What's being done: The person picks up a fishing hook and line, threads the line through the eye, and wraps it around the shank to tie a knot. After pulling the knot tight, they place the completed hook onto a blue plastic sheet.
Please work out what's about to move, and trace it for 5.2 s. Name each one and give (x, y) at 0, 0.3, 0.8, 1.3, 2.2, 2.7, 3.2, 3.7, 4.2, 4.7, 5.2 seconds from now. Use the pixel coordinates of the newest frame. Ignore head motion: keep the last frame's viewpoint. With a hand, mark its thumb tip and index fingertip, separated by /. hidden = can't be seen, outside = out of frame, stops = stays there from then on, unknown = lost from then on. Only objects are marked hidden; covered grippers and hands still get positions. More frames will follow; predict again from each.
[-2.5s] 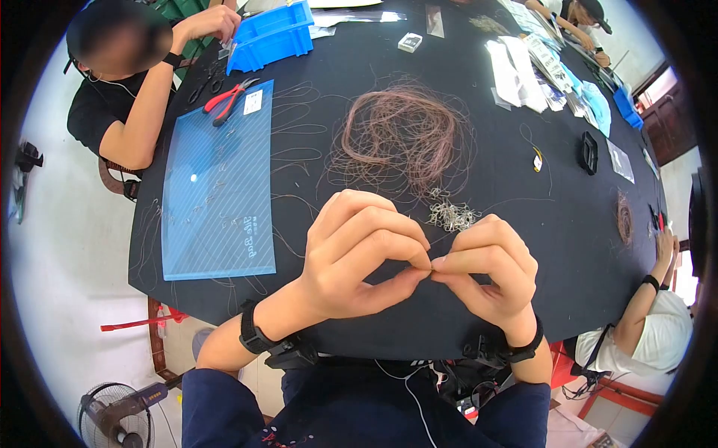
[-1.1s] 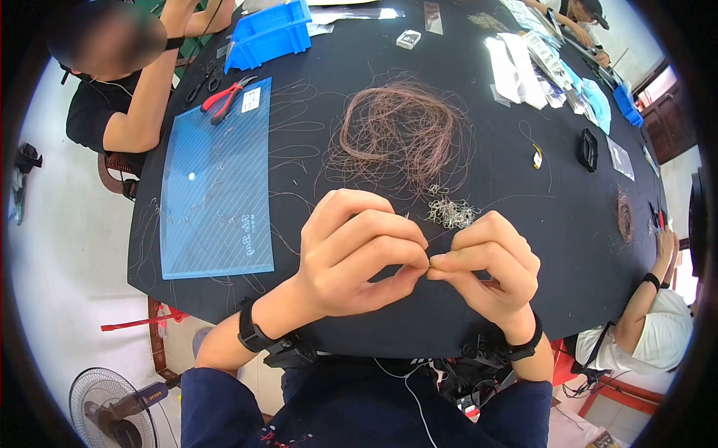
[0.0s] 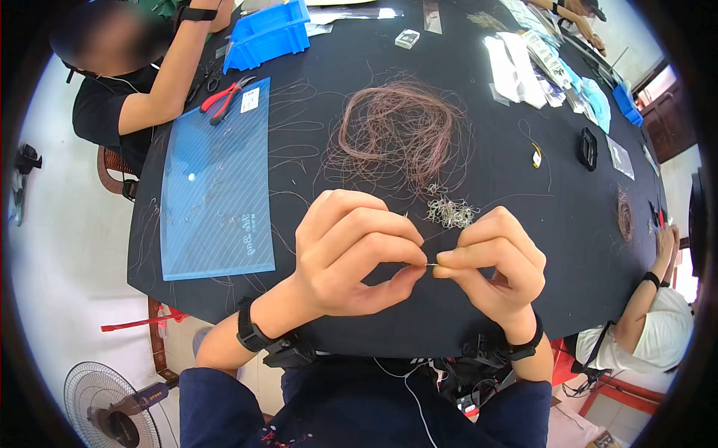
thin brown fishing line: (434, 265) (472, 236) (512, 255) (498, 285) (455, 339) (454, 338) (454, 338) (455, 339) (450, 273) (461, 286) (458, 287)
small metal fishing hook: hidden hidden (406, 219) (413, 220) (425, 222) (421, 215) (429, 226) stops
left hand: (405, 256)/(413, 255) (419, 274)/(430, 272) (421, 352)/(416, 347) (396, 245)/(411, 226) (416, 232)/(410, 226) (416, 218)/(412, 215) (426, 237)/(421, 228) (418, 239)/(439, 227) (423, 232)/(425, 231) (416, 234)/(415, 223) (411, 233)/(412, 225)
right hand: (427, 272)/(447, 255) (501, 198)/(507, 199) (563, 149)/(557, 149) (509, 159)/(512, 155) (438, 220)/(442, 212) (435, 223)/(440, 218) (439, 225)/(440, 217) (441, 229)/(445, 220) (438, 232)/(443, 223) (445, 232)/(452, 226) (446, 234)/(452, 228)

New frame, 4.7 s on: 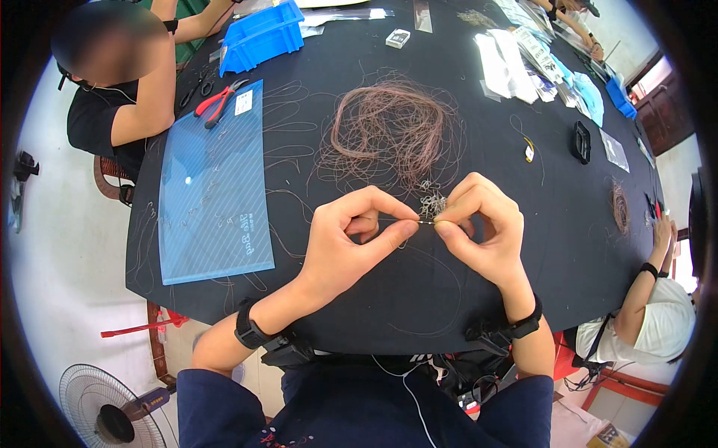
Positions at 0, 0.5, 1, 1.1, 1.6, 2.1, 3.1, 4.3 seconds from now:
thin brown fishing line: (454, 280) (451, 281) (417, 236) (429, 226) (471, 220) (469, 212) (433, 243) (416, 225)
small metal fishing hook: (424, 222) (423, 225) (407, 214) (406, 213) hidden hidden (419, 238) (400, 204)
left hand: (408, 230)/(406, 218) (403, 228)/(404, 220) (390, 216)/(393, 205) (389, 215)/(392, 204) (397, 245)/(395, 241) (383, 219)/(384, 215) (401, 238)/(406, 236) (383, 208)/(386, 208)
right hand: (436, 227)/(443, 220) (438, 229)/(443, 222) (439, 244)/(431, 272) (526, 221)/(489, 244) (545, 169)/(534, 164) (522, 169)/(511, 140) (454, 241)/(460, 230) (425, 235)/(430, 229)

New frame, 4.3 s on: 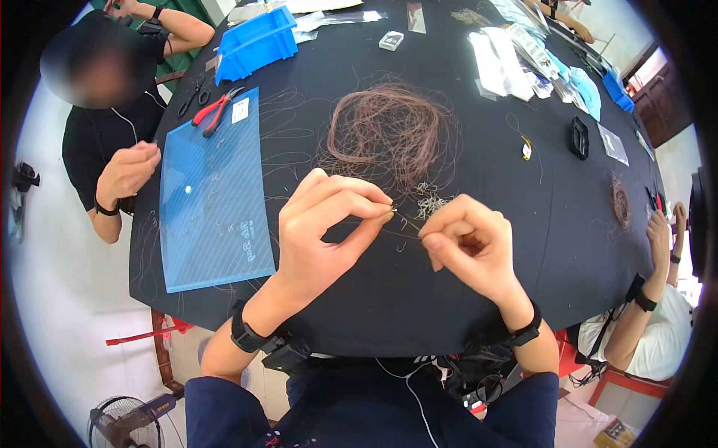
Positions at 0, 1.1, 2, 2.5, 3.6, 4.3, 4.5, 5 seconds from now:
thin brown fishing line: (411, 230) (411, 252) (422, 258) (405, 262) (428, 247) (423, 255) (411, 249) (401, 242)
small metal fishing hook: (395, 209) (407, 229) (418, 246) (406, 232) (432, 269) (422, 257) (432, 280) (399, 227)
left hand: (378, 213)/(380, 214) (390, 232)/(388, 233) (401, 251)/(402, 246) (388, 235)/(387, 233) (415, 269)/(415, 266) (402, 256)/(408, 250) (412, 282)/(418, 277) (386, 224)/(378, 229)
right hand: (421, 239)/(425, 233) (419, 271)/(422, 263) (433, 264)/(434, 259) (414, 282)/(416, 276) (433, 237)/(436, 231) (429, 256)/(433, 250) (414, 241)/(419, 235) (405, 241)/(411, 238)

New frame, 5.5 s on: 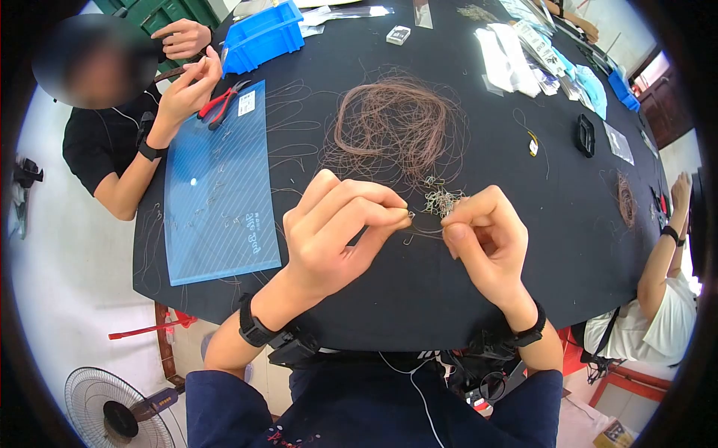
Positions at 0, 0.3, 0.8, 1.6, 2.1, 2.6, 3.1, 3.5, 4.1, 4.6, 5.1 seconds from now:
thin brown fishing line: (429, 232) (413, 254) (409, 252) (438, 245) (417, 255) (419, 252) (418, 249) (418, 247) (429, 249) (437, 251) (427, 259)
small metal fishing hook: (411, 214) (409, 213) (410, 217) (439, 274) (420, 250) (420, 232) (417, 237) (416, 226) (429, 258) (425, 243) (421, 233)
left hand: (400, 215)/(390, 217) (396, 215)/(393, 214) (394, 218)/(394, 217) (424, 270)/(423, 270) (403, 244)/(401, 244) (404, 232)/(401, 231) (405, 242)/(406, 238) (402, 230)/(403, 228) (418, 257)/(414, 254) (415, 244)/(410, 240) (405, 235)/(403, 231)
right hand: (440, 227)/(447, 222) (419, 270)/(425, 264) (417, 276)/(416, 265) (436, 223)/(440, 216) (404, 264)/(403, 258) (423, 273)/(424, 269) (402, 265)/(405, 260) (422, 279)/(421, 276) (407, 247)/(407, 244) (441, 222)/(440, 220) (431, 264)/(434, 256)

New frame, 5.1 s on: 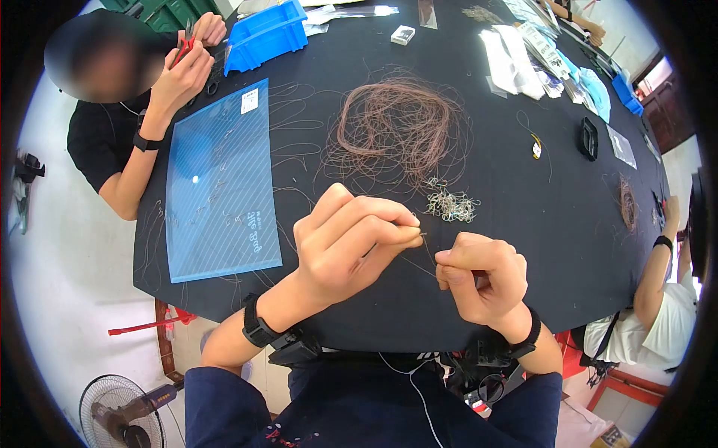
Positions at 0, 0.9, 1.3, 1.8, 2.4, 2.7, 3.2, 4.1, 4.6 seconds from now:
thin brown fishing line: (429, 260) (446, 255) (431, 254) (411, 254) (431, 260) (432, 250) (415, 255) (450, 263) hidden
small metal fishing hook: (423, 234) (437, 270) (430, 270) (413, 228) (430, 249) (440, 275) (416, 236) (439, 268) (431, 261)
left hand: (407, 236)/(405, 232) (420, 267)/(424, 265) (415, 269)/(418, 269) (397, 225)/(394, 228) (410, 248)/(415, 244) (423, 270)/(414, 271) (397, 234)/(397, 235) (416, 269)/(424, 265) (415, 253)/(412, 255)
right hand: (432, 265)/(436, 258) (455, 234)/(454, 231) (408, 261)/(408, 254) (408, 283)/(407, 278) (440, 271)/(436, 269) (434, 233)/(436, 232) (423, 287)/(427, 285) (466, 251)/(464, 254) (414, 264)/(414, 262)

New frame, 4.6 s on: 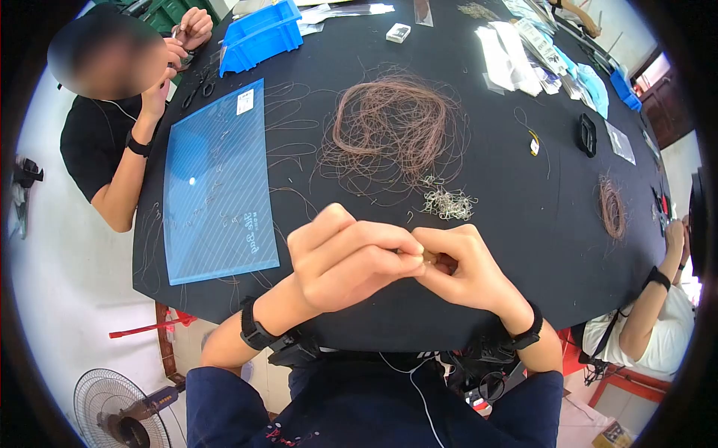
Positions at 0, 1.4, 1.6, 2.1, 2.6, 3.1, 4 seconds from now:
thin brown fishing line: hidden (397, 239) (377, 205) (361, 207) (383, 196) (408, 242) (429, 188)
small metal fishing hook: (426, 261) (405, 221) (363, 177) (344, 164) (340, 161) (408, 282) (415, 244)
left hand: (411, 253)/(407, 255) (396, 220)/(397, 213) (352, 174)/(361, 173) (334, 159)/(342, 162) (329, 154)/(337, 157) (402, 274)/(401, 266) (406, 246)/(404, 241)
right hand: (410, 264)/(410, 262) (393, 265)/(393, 267) (388, 266)/(380, 245) (397, 259)/(380, 234) (430, 241)/(428, 220) (424, 221)/(418, 216) (459, 191)/(459, 155)

